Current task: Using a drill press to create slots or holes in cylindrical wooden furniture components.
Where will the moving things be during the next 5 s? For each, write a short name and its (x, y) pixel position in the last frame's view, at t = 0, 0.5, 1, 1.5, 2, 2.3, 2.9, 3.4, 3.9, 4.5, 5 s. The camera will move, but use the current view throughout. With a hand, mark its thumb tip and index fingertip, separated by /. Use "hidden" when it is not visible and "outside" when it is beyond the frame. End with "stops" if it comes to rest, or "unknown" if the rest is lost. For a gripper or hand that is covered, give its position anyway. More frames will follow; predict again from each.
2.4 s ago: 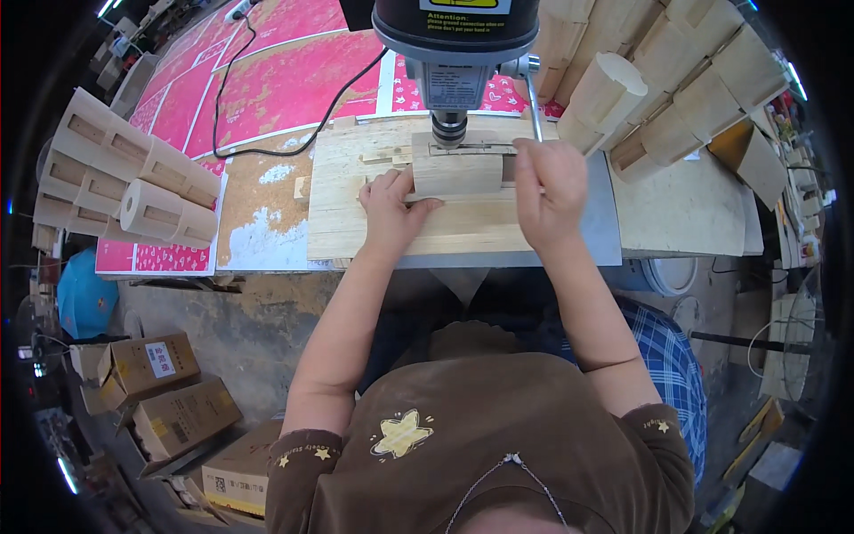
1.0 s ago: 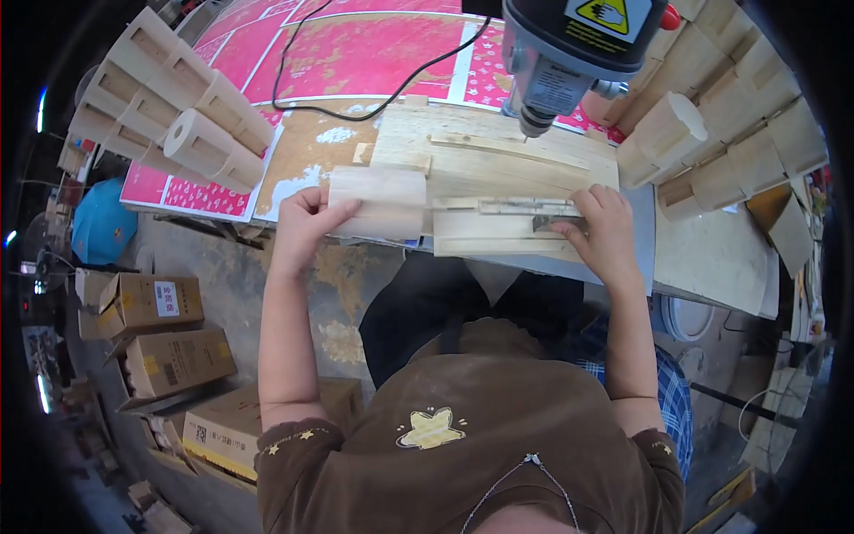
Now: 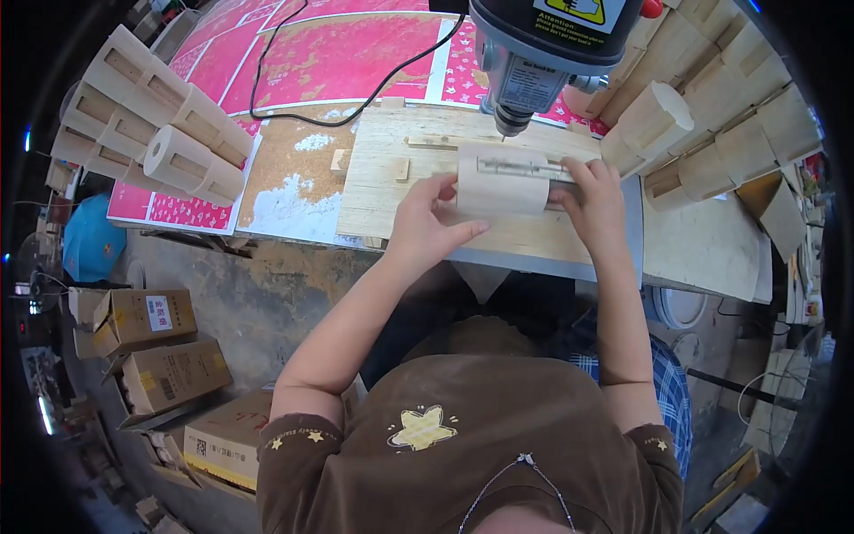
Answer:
slotted wooden cylinder: (503, 180) (473, 159) (480, 158) (474, 157) (501, 163) (509, 164) (504, 163) (500, 163) (404, 209) (409, 237) (492, 193)
wooden drilling jig: (540, 198) (517, 179) (524, 180) (517, 180) (543, 185) (550, 186) (545, 185) (542, 183) (497, 224) (491, 238) (536, 211)
drill press lever with red knob: (638, 24) (638, 24) (650, 58) (595, 130) (631, 32) (641, 83) (609, 123) (630, 21) stops
left hand: (482, 221)/(456, 182) (448, 202)/(440, 162) (453, 199)/(446, 161) (450, 199)/(441, 161) (472, 201)/(465, 161) (478, 202)/(474, 159) (475, 203)/(470, 161) (474, 198)/(469, 167) (375, 241)/(362, 218) (382, 214)/(379, 240) (445, 192)/(446, 193)
right hand: (555, 195)/(564, 166) (553, 157)/(572, 128) (667, 12)/(663, 25) (569, 167)/(573, 159) outside (665, 54)/(650, 64) (601, 160)/(596, 160) (638, 28)/(621, 16) (553, 222)/(563, 203) (542, 233)/(547, 207) (555, 209)/(565, 185)

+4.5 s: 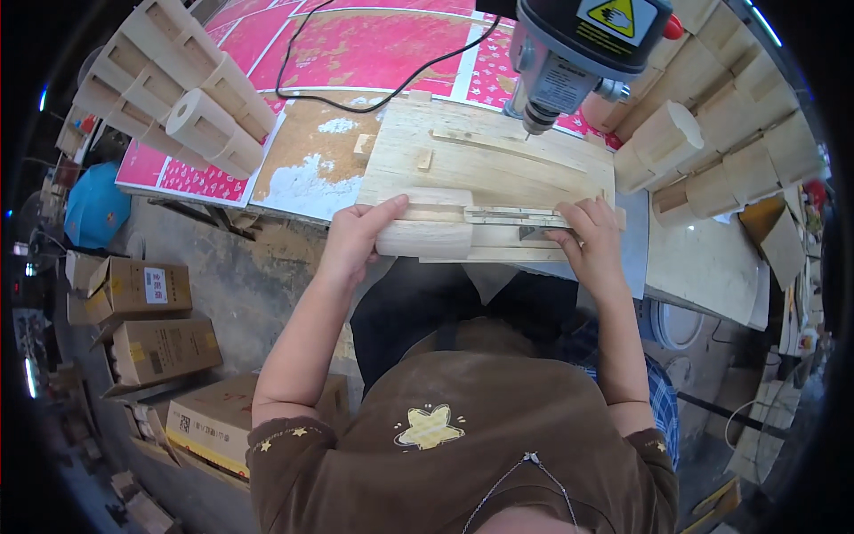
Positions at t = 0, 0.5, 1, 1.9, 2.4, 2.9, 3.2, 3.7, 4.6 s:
slotted wooden cylinder: (426, 223) (510, 190) (514, 173) (440, 189) (448, 194) (502, 202) (501, 159) (488, 155) (491, 154)
wooden drilling jig: (504, 234) (549, 211) (553, 196) (529, 217) (529, 218) (545, 224) (539, 182) (528, 178) (531, 179)
drill press lever with red knob: (660, 43) (660, 43) (660, 43) (660, 43) (660, 43) (660, 43) (660, 43) (660, 43) (611, 135)
left hand: (403, 197)/(395, 224) (466, 183)/(464, 186) (487, 223)/(472, 165) (424, 212)/(411, 192) (427, 214)/(416, 193) (482, 233)/(470, 196) (474, 209)/(458, 161) (459, 190)/(455, 164) (461, 190)/(461, 155)
right hand: (553, 233)/(561, 208) (567, 212)/(578, 190) (564, 191)/(577, 170) (574, 222)/(585, 199) (574, 222)/(585, 200) (559, 218)/(571, 197) (553, 178)/(566, 156) (634, 110)/(652, 95) (587, 167)/(588, 158)

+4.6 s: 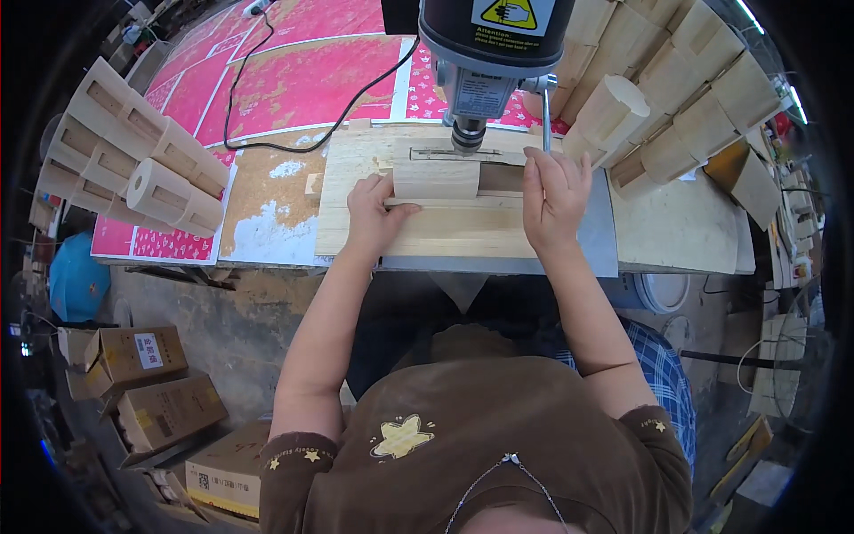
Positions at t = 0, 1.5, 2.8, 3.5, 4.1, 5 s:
slotted wooden cylinder: (436, 168) (459, 174) (267, 222) (115, 172) stops
wooden drilling jig: (480, 184) (511, 190) (457, 273) (450, 270) (490, 238) (565, 226)
drill press lever with red knob: (546, 125) (542, 126) (570, 27) stops
left hand: (414, 210)/(406, 176) (439, 211)/(429, 181) (249, 224)/(245, 216) (120, 165)/(102, 159) (112, 95)/(88, 103) (500, 303)/(513, 305)
right hand: (528, 163)/(527, 154) (529, 159)/(532, 160) (526, 228)/(531, 207) (527, 229)/(532, 206) (521, 235)/(528, 211) (543, 227)/(548, 196)

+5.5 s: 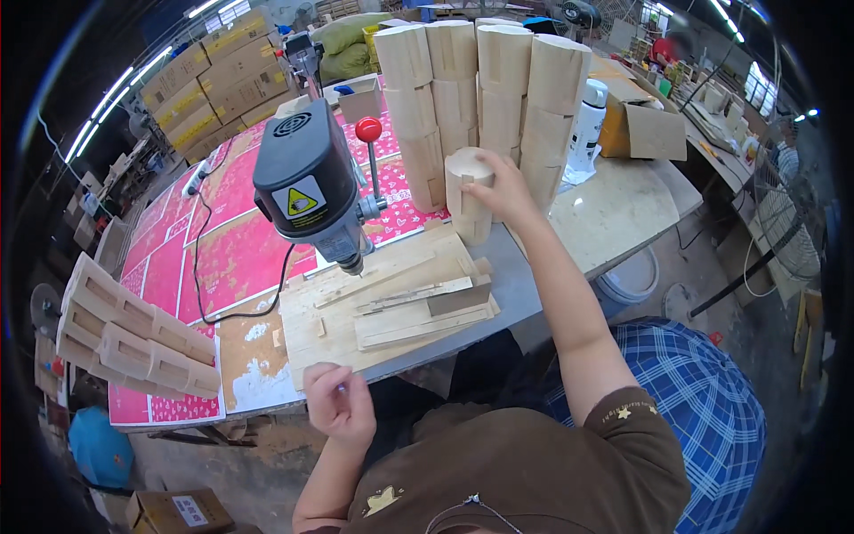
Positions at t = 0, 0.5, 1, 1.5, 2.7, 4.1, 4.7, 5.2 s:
slotted wooden cylinder: (470, 183) (367, 333) (338, 357) (385, 314) (366, 292) (386, 285) stops
wooden drilling jig: (422, 312) (422, 312) (391, 337) (400, 319) (385, 297) (404, 287) stops
drill press lever with red knob: (371, 159) (371, 159) (371, 159) (371, 159) (389, 177) (393, 221) (392, 186) (374, 151)
left hand: (356, 379)/(343, 371) (366, 361)/(336, 335) (321, 350)/(328, 364) (367, 336)/(355, 328) (364, 333)/(345, 305) (381, 325)/(360, 296) (381, 323)/(366, 304) (378, 316)/(362, 300)
right hand: (465, 193)/(477, 157) (420, 351)/(422, 290) (441, 303)/(436, 285) (441, 296)/(439, 274) (369, 140)/(386, 137) (397, 237)/(412, 245) (377, 158)/(379, 159) (423, 266)/(426, 250)

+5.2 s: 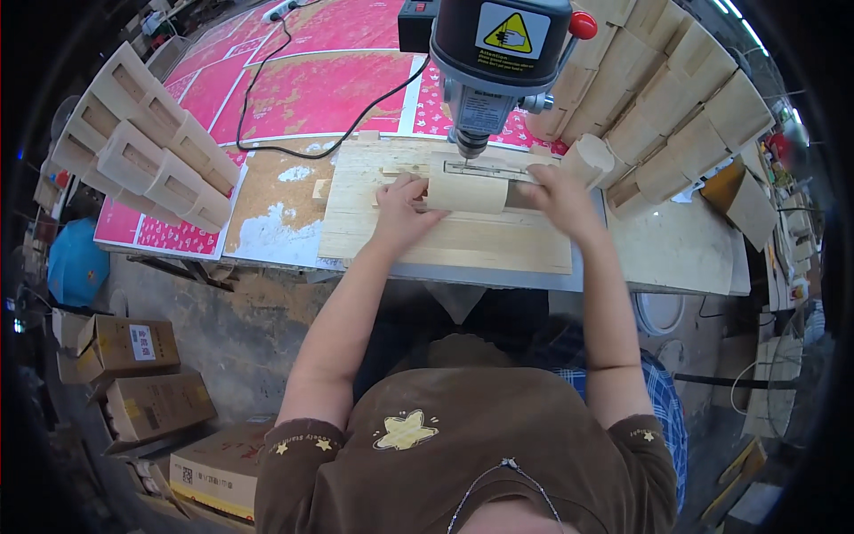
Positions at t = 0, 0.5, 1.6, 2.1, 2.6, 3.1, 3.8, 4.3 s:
slotted wooden cylinder: (468, 184) (371, 238) (466, 235) (442, 184) (445, 184) (443, 186) (476, 185) (473, 186)
wooden drilling jig: (507, 199) (473, 245) (506, 246) (483, 198) (487, 200) (483, 201) (516, 200) (512, 200)
drill press lever with red knob: (568, 51) (568, 51) (568, 51) (568, 51) (578, 56) (544, 139) (581, 51) (543, 143)
left hand: (446, 213)/(436, 188) (349, 232)/(335, 234) (442, 234)/(438, 243) (423, 223)/(409, 182) (425, 220)/(415, 186) (421, 223)/(412, 184) (451, 221)/(441, 183) (450, 224)/(438, 185)
right hand: (523, 187)/(533, 173) (514, 244)/(523, 223) (529, 241)/(534, 217) (499, 190)/(504, 166) (587, 15)/(579, 15) (541, 175)/(537, 173) (586, 2)/(577, 16) (531, 177)/(525, 179)

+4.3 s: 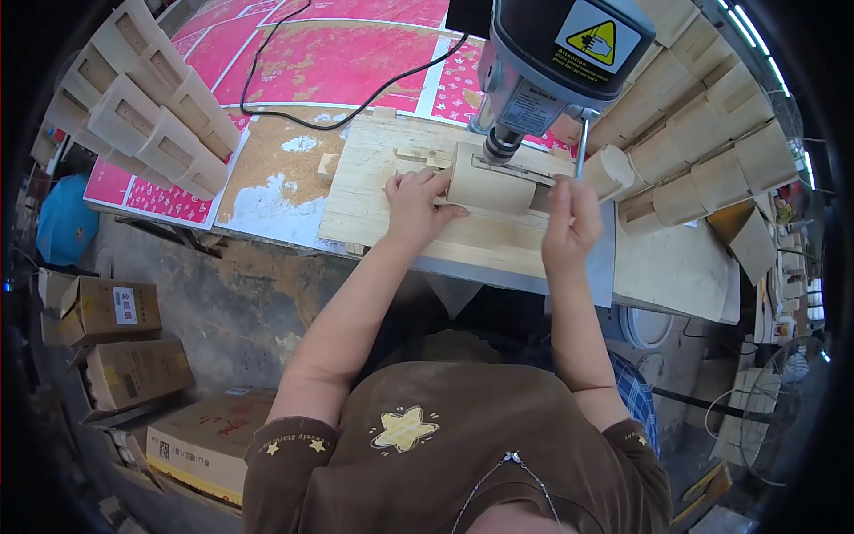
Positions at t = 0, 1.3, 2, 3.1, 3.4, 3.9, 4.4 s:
slotted wooden cylinder: (491, 180) (351, 209) (481, 210) (459, 170) (458, 172) (459, 172) (486, 177)
wooden drilling jig: (530, 202) (484, 240) (521, 230) (499, 193) (499, 195) (499, 195) (525, 200)
drill press lever with red knob: (582, 154) (636, 62) (636, 62) (628, 77) (593, 147) (619, 120) (609, 122)
left hand: (461, 216)/(455, 174) (328, 212)/(322, 208) (454, 215)/(439, 212) (429, 212)/(425, 168) (431, 213)/(427, 170) (433, 215)/(429, 173) (456, 215)/(453, 170)
right hand: (561, 185)/(555, 185) (534, 242)/(543, 222) (536, 230)/(545, 207) (642, 32)/(633, 32) (585, 179)/(582, 188) (631, 103)/(634, 116) (634, 115)/(630, 134)

